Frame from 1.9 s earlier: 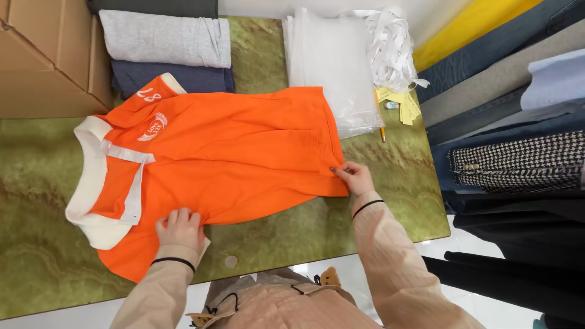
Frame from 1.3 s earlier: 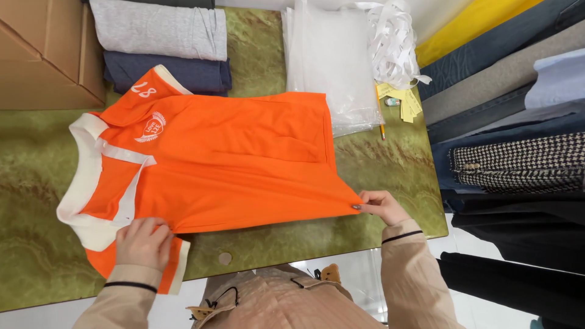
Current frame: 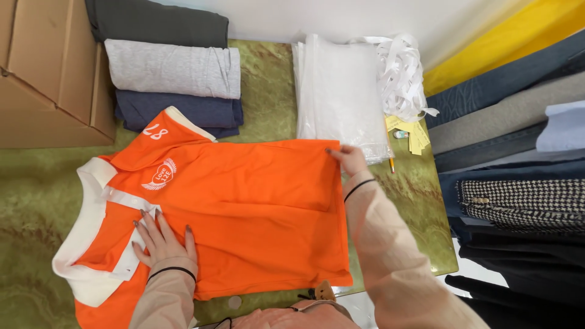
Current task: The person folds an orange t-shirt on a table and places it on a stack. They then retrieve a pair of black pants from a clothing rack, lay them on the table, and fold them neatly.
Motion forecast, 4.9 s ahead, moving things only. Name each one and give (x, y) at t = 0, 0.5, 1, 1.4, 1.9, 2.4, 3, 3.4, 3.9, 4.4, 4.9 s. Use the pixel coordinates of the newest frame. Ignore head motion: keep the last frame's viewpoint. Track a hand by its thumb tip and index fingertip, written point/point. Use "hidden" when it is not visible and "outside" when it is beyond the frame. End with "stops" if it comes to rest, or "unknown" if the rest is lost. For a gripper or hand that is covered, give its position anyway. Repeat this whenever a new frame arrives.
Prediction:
orange polo t-shirt: (229, 215) (225, 214) (223, 216) (230, 215) (230, 211) (226, 207) (212, 216) (214, 216) (202, 215) (194, 193) (194, 239)
left hand: (186, 228)/(159, 215) (184, 227)/(159, 213) (181, 227)/(158, 214) (192, 170)/(189, 150) (177, 145)/(170, 140) (146, 140)/(130, 137) (101, 232)/(69, 229) (97, 263)/(62, 261) (97, 253)/(84, 256) (80, 191)/(77, 197) (79, 251)/(79, 260)
right hand: (327, 151)/(331, 153) (324, 133)/(329, 140) (334, 120)/(337, 123) (322, 127)/(331, 115) (328, 124)/(328, 121) (320, 117)/(327, 110) (185, 131)/(181, 112) (174, 130)/(177, 123) (167, 67)/(168, 61) (152, 9)/(166, 20) (62, 226)/(46, 225)

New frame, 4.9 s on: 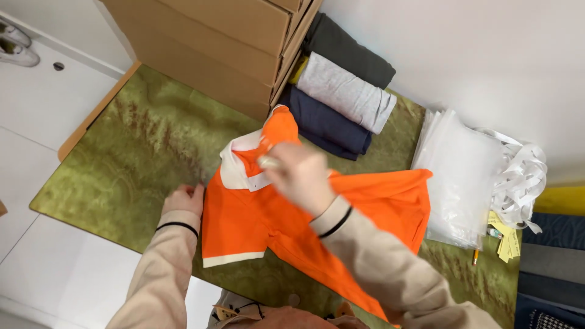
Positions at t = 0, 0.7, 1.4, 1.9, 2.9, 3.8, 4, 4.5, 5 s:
orange polo t-shirt: (306, 224) (303, 227) (307, 221) (311, 223) (317, 249) (309, 241) (314, 229) (316, 215) (315, 216)
left hand: (202, 185)/(193, 191) (218, 200)/(206, 195) (287, 231)/(279, 218) (284, 226)/(283, 218) (256, 216)/(250, 209) (267, 154)/(269, 155) (250, 148)/(252, 147) (251, 160)/(245, 141) (237, 212)/(206, 217)
right hand: (269, 167)/(269, 161) (300, 211)/(298, 199) (395, 188)/(404, 168) (406, 190)/(408, 186) (418, 286)/(433, 277) (409, 266)/(414, 262) (430, 271)/(434, 268) (435, 261)/(448, 264) (405, 275)/(404, 279)

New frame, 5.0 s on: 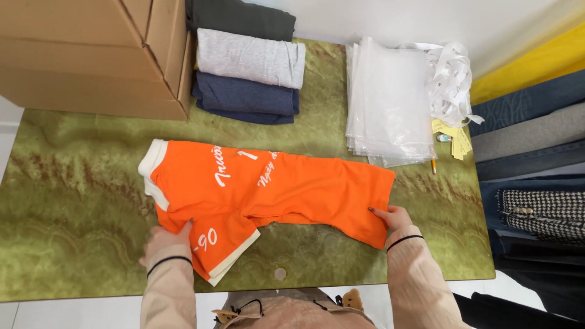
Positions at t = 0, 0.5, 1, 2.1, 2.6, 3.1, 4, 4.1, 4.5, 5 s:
orange polo t-shirt: (270, 190) (278, 199) (273, 201) (289, 193) (294, 190) (296, 190) (303, 195) (301, 192) (305, 190) (322, 191)
left hand: (190, 218)/(164, 234) (178, 228)/(168, 235) (202, 254)/(194, 257) (187, 198)/(162, 185) (237, 160)/(223, 136) (228, 173)/(218, 150) (209, 158)/(186, 160) (207, 159)/(192, 162) (218, 154)/(206, 140) (287, 216)/(299, 201)
right hand: (370, 209)/(373, 212) (388, 201)/(401, 199) (293, 216)/(290, 196) (273, 179)/(276, 176) (284, 179)/(304, 168) (247, 193)/(256, 164) unknown

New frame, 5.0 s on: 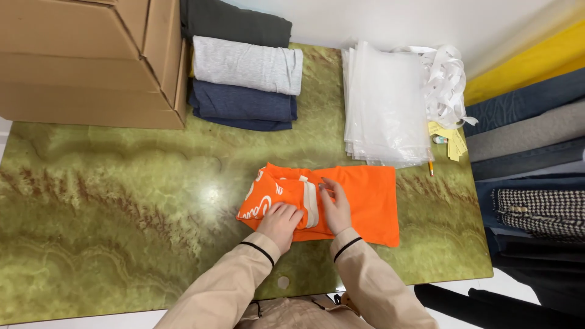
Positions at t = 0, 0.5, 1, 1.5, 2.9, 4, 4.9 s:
orange polo t-shirt: (324, 203) (329, 203) (329, 204) (341, 217) (363, 218) (365, 212) (371, 211)
left hand: (290, 229)/(302, 215) (262, 202)/(247, 182) (267, 211)/(249, 198) (266, 247)/(262, 230) (316, 252)/(342, 223) (321, 250)/(350, 223) (349, 241)/(358, 218)
right hand: (321, 189)/(323, 179) (290, 213)/(294, 191) (297, 221)/(299, 195) (274, 269)/(298, 227) (345, 250)/(340, 236) (342, 262)/(362, 230) (355, 247)/(379, 215)

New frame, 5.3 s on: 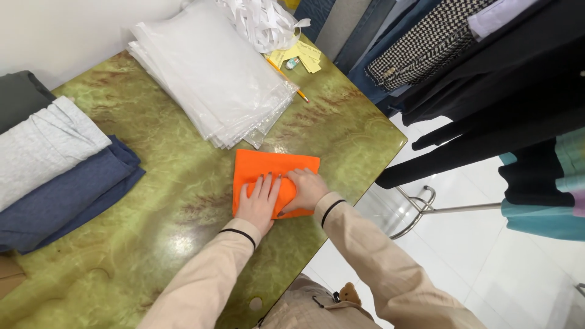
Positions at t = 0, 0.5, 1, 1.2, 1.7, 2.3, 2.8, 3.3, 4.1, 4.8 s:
orange polo t-shirt: (277, 185) (287, 190) (283, 187) (286, 181) (279, 191) (204, 221) outside outside outside outside
left hand: (268, 221)/(278, 178) (276, 213)/(279, 184) (270, 202)/(284, 173) (276, 197)/(287, 164) (284, 199)/(268, 198) (186, 231)/(190, 222) outside outside outside (155, 236)/(105, 225)
right hand: (281, 215)/(286, 181) (289, 225)/(285, 177) (284, 207)/(288, 173) (285, 192)/(290, 173) (273, 198)/(283, 190) (198, 226)/(196, 211) outside outside outside (176, 227)/(165, 189)

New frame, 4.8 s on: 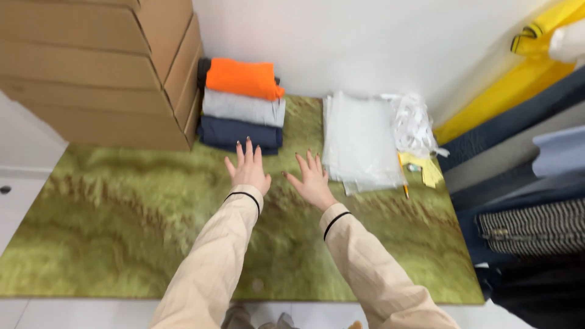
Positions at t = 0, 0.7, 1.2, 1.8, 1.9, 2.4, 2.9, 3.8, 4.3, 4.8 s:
left hand: (267, 175)/(257, 148) (293, 265)/(285, 232) outside/(428, 317) outside outside outside outside outside outside unknown
right hand: (285, 175)/(296, 156) (316, 273)/(328, 250) outside outside outside outside outside outside unknown

